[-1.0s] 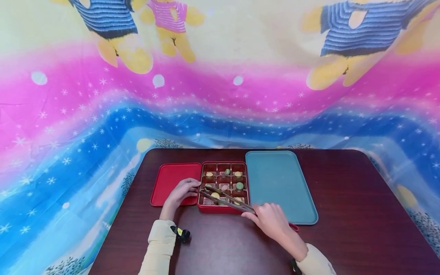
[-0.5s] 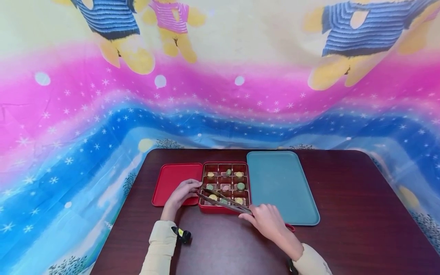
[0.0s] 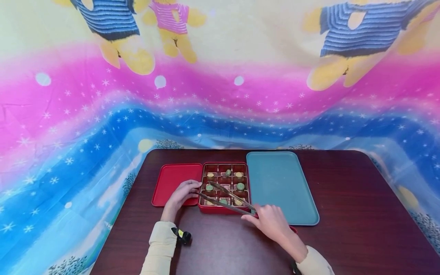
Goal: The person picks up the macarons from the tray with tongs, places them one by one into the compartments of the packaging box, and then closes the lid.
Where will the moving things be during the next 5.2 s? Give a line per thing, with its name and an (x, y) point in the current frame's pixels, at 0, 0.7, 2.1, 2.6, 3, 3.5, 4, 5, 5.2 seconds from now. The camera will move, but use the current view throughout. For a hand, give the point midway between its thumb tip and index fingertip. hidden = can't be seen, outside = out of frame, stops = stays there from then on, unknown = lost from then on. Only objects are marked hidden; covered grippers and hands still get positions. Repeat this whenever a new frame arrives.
metal tongs with red handles: (245, 210) (300, 206) (360, 210) (357, 212) (354, 215) (352, 217) (351, 217) (347, 214) (347, 214)
left hand: (203, 185) (203, 185) (202, 184) (202, 184) (202, 185) (202, 185) (196, 183) (169, 187) (167, 187)
right hand: (251, 218) (303, 215) (366, 220) (362, 222) (356, 223) (353, 223) (354, 220) (294, 181) (284, 176)

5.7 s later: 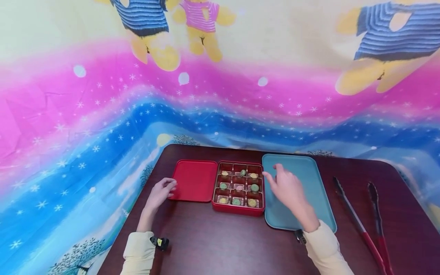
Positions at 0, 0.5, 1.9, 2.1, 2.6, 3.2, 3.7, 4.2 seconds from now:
red square box lid: (195, 180) (195, 180) (195, 180) (195, 180) (192, 181) (184, 186) (184, 186) (179, 188)
left hand: (177, 183) (171, 182) (171, 189) (172, 189) (168, 192) (158, 194) (159, 192) (155, 195)
right hand: (271, 171) (246, 174) (199, 198) (195, 203) (189, 212) (194, 201) (197, 196) (198, 195)

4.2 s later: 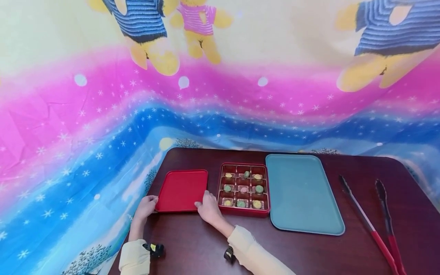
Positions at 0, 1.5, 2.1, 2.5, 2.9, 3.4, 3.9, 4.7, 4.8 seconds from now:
red square box lid: (182, 191) (229, 164) (239, 162) (243, 169) (245, 172) (244, 179) (244, 183) stops
left hand: (160, 199) (204, 173) (214, 166) (217, 163) (219, 164) (223, 172) (226, 177) stops
right hand: (202, 198) (256, 175) (267, 169) (274, 167) (274, 166) (271, 173) (270, 178) stops

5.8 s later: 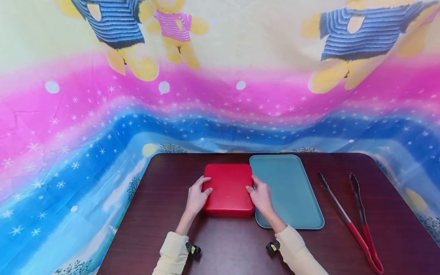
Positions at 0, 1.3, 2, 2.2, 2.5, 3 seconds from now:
left hand: (213, 184) (208, 173) (209, 169) (209, 169) (208, 171) (206, 189)
right hand: (252, 181) (252, 176) (251, 173) (251, 173) (252, 181) (255, 195)

